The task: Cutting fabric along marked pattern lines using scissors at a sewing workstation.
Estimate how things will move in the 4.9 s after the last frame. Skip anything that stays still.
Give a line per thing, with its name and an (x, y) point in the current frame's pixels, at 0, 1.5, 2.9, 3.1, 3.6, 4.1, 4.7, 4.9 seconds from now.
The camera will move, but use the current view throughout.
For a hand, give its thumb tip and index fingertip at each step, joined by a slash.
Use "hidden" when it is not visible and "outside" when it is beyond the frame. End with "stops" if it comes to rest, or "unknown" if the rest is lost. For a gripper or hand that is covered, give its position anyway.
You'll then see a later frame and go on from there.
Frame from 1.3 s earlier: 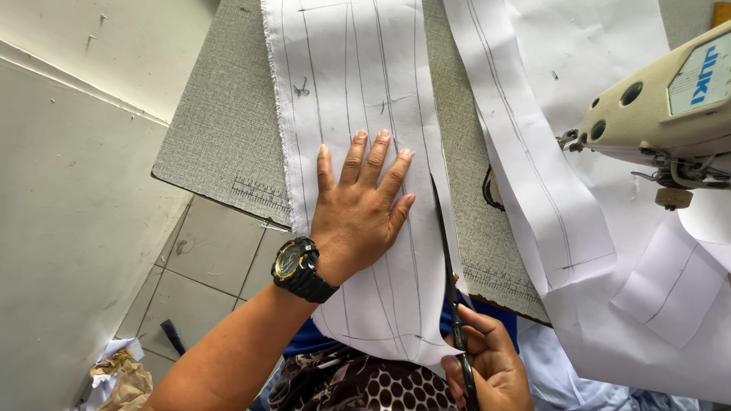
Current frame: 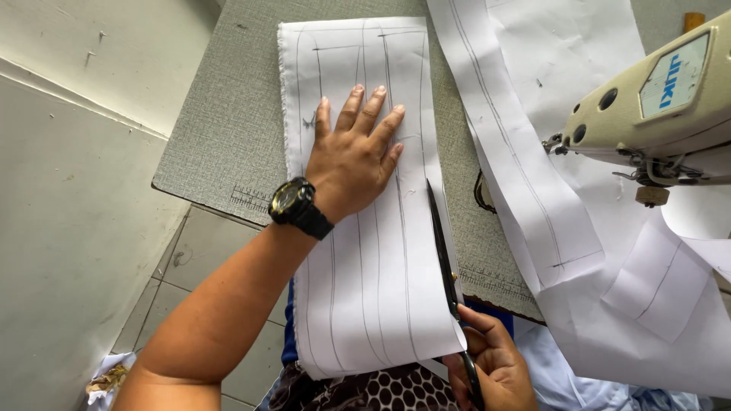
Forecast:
black tailor's scissors: (452, 285) (451, 272) (454, 279) (453, 278) (455, 275) (454, 269) (449, 257) (465, 267)
wide white marked fabric with frayed edge: (365, 200) (373, 241) (381, 276) (381, 282) (385, 286) (384, 286) (363, 264) (340, 190)
left hand: (401, 147)/(399, 109) (405, 169)/(405, 132) (410, 217)/(410, 180) (414, 228)/(415, 192) (420, 240)/(416, 200) (422, 251)/(420, 212) (393, 213)/(396, 173) (369, 118)/(368, 89)
right hand: (452, 360)/(459, 312) (461, 371)/(468, 325) (464, 371)/(468, 323) (459, 366)/(462, 319) (451, 355)/(460, 309) (448, 341)/(458, 296) (451, 322)/(454, 284) (466, 340)/(471, 292)

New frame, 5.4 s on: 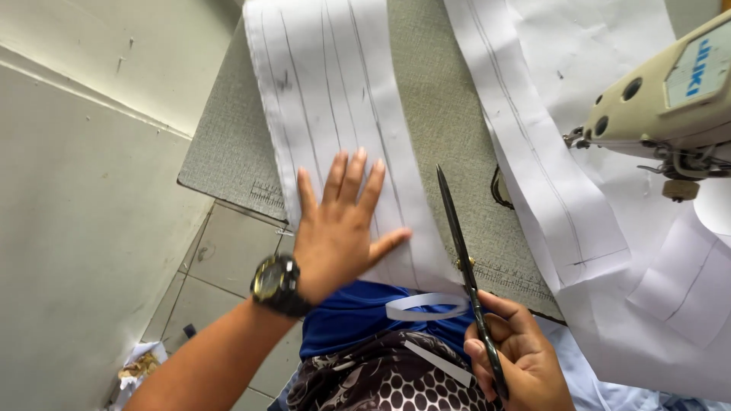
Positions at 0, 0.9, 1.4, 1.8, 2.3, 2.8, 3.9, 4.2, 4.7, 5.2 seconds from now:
black tailor's scissors: (467, 274) (455, 305) (449, 305) (449, 305) (446, 298) (445, 298) (442, 291) (444, 297) (443, 289) (442, 283)
wide white marked fabric with frayed edge: (340, 131) (374, 97) (374, 110) (374, 110) (378, 118) (380, 120) (379, 144) (375, 142) (382, 150) (384, 163)
left hand: (407, 229)/(376, 163) (432, 158)/(401, 63) (433, 169)/(400, 75) (433, 169)/(400, 76) (434, 173)/(403, 87) (407, 135)/(389, 85) (399, 166)/(391, 126) (385, 162)/(376, 123) (393, 181)/(385, 142) (397, 202)/(391, 162)
right hand: (474, 348)/(479, 298) (467, 391)/(471, 336) (459, 391)/(464, 334) (453, 392)/(461, 334) (452, 381)/(458, 326) (450, 381)/(457, 328) (446, 369)/(453, 319) (448, 373)/(454, 323) (446, 366)/(454, 316) (442, 359)/(450, 312)

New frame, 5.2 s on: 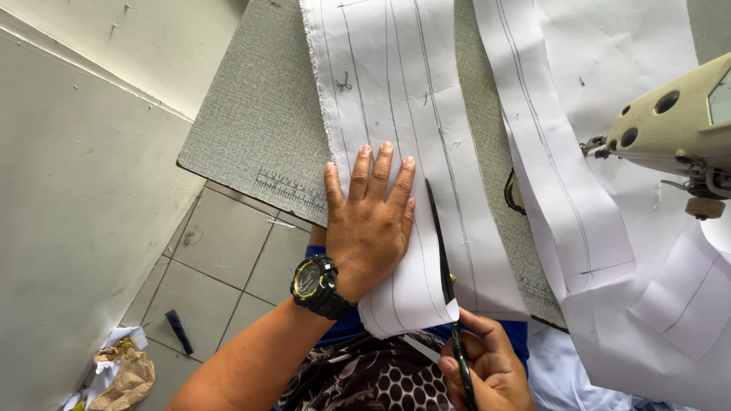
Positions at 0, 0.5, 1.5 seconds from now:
wide white marked fabric with frayed edge: (402, 160) (409, 177) (406, 191)
left hand: (413, 202)/(409, 160) (418, 224)/(416, 183) (399, 178)/(396, 138)

